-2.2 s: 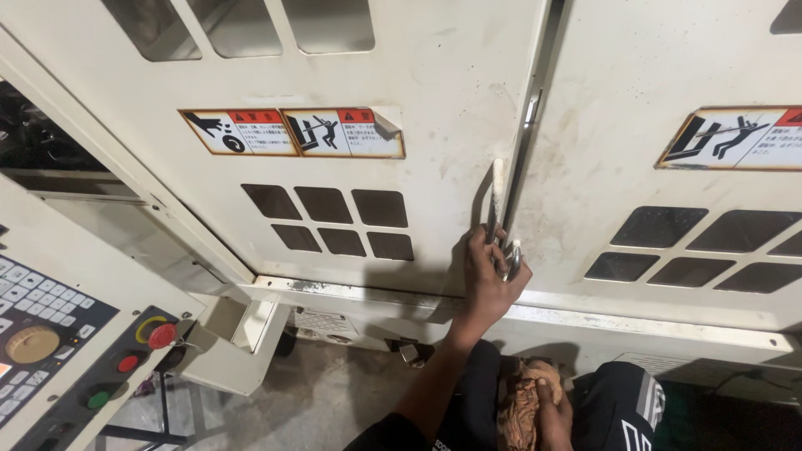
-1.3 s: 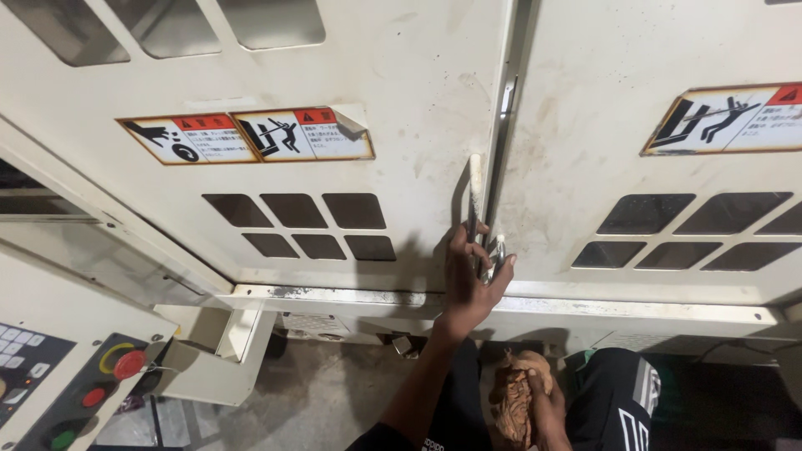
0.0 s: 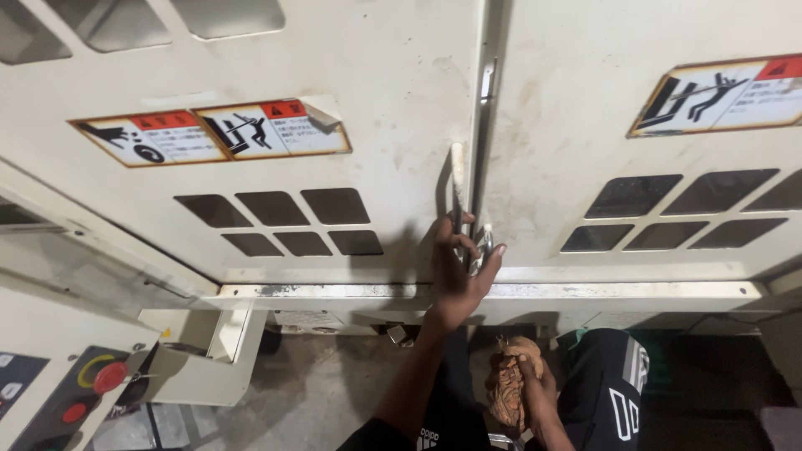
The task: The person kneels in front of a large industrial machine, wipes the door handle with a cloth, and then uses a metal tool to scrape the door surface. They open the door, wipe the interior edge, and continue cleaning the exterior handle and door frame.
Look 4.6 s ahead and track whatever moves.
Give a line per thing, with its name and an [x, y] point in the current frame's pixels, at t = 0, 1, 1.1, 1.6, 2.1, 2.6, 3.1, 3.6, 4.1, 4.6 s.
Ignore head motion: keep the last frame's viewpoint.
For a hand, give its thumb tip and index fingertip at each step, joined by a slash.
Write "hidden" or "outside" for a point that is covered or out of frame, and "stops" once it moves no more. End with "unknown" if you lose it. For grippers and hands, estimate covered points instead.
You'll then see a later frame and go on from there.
left hand: [501, 248]/[472, 247] [499, 249]/[462, 212] [500, 249]/[459, 210] [493, 242]/[465, 223] [523, 222]/[456, 213] [482, 219]/[466, 231] [476, 224]/[463, 223] [473, 229]/[462, 219] [495, 226]/[463, 213] [528, 223]/[458, 212]

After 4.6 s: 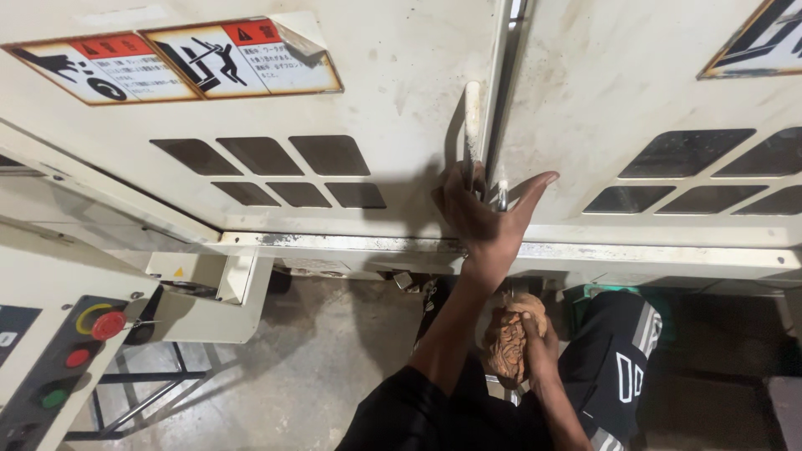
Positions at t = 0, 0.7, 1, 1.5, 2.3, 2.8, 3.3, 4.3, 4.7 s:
left hand: [555, 176]/[476, 163] [498, 175]/[484, 177] [510, 180]/[485, 167] [558, 178]/[485, 162] [496, 173]/[486, 174] [556, 182]/[473, 160] [533, 175]/[482, 167] [489, 172]/[490, 168] [546, 176]/[474, 151]
right hand: [527, 315]/[524, 308] [529, 316]/[528, 309] [529, 314]/[527, 307] [528, 315]/[524, 308] [528, 315]/[527, 308] [529, 313]/[526, 307] [524, 312]/[521, 305] [532, 311]/[531, 304] [544, 314]/[542, 307]

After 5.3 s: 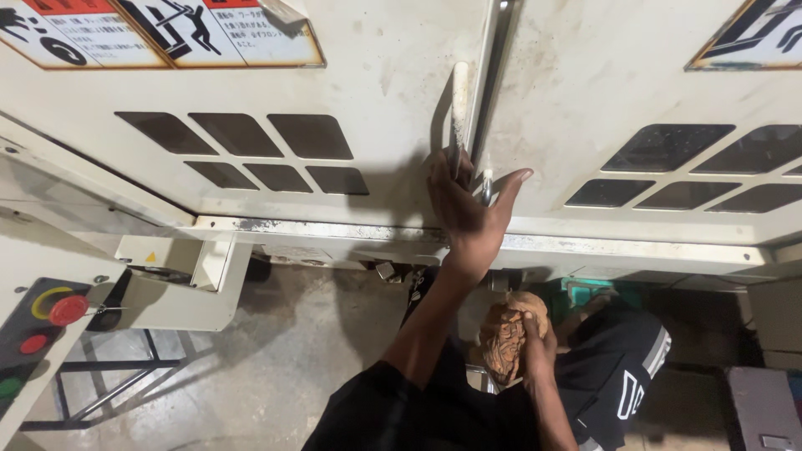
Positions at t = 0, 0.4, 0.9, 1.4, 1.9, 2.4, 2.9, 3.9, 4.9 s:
left hand: [528, 172]/[447, 154] [509, 170]/[459, 151] [492, 167]/[470, 163] [490, 161]/[473, 155] [483, 162]/[471, 148] [487, 169]/[465, 151] [489, 172]/[467, 154] [510, 176]/[460, 156] [490, 213]/[462, 191]

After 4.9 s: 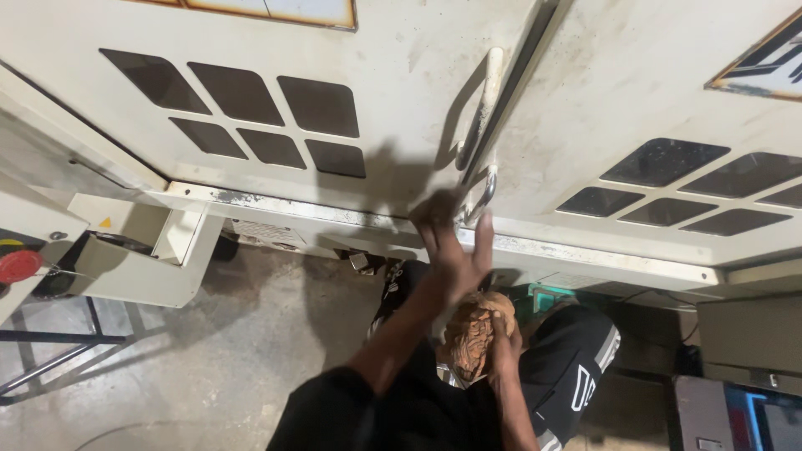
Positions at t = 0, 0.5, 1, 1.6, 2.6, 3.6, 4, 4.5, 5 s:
orange cloth rag: [475, 335] [475, 343] [475, 342] [473, 343] [469, 350] [470, 349] [468, 351] [473, 345] [471, 344]
left hand: [488, 211]/[467, 186] [559, 230]/[496, 169] [540, 219]/[499, 167] [532, 243]/[480, 190] [574, 225]/[496, 175] [556, 223]/[496, 172] [570, 239]/[533, 182] [537, 220]/[484, 180] [535, 216]/[477, 175]

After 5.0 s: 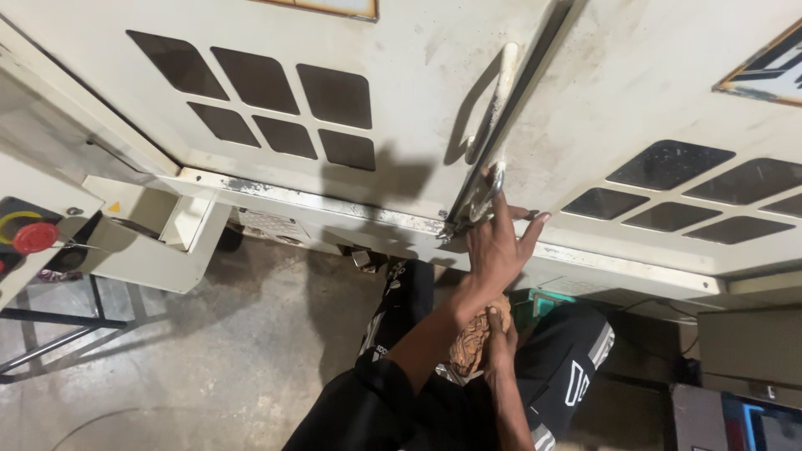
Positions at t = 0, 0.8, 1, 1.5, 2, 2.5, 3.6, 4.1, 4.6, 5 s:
orange cloth rag: [472, 342] [476, 344] [478, 346] [476, 347] [476, 347] [473, 348] [512, 309] [492, 307] [472, 305] [459, 304]
left hand: [542, 216]/[487, 172] [542, 224]/[488, 182] [551, 225]/[499, 181] [560, 237]/[529, 184] [548, 224]/[496, 181] [553, 235]/[514, 184] [519, 319]/[521, 303] unknown
right hand: [494, 310]/[493, 303] [497, 313]/[497, 304] [499, 314]/[499, 306] [498, 311]/[500, 303] [498, 311]/[499, 304] [497, 310]/[498, 301] [499, 304]/[503, 292] [412, 277]/[408, 261] [402, 269]/[395, 254] [470, 280]/[462, 268]

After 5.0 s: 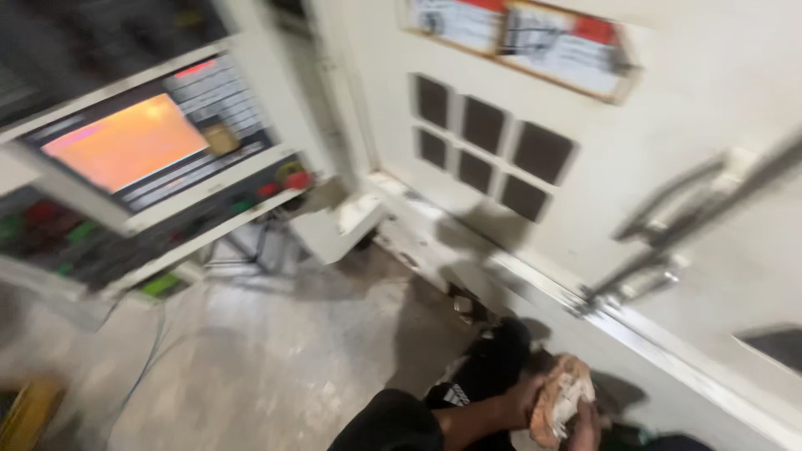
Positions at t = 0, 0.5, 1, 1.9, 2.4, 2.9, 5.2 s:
orange cloth rag: [561, 398] outside outside outside outside outside hidden
left hand: [569, 366]/[590, 382] [563, 448]/[569, 442] [544, 391]/[559, 414] [528, 374]/[536, 391] [535, 393]/[540, 410] [531, 387]/[535, 405] [567, 295]/[563, 258]
right hand: [581, 381]/[574, 366] [574, 446]/[595, 448] outside outside outside outside outside

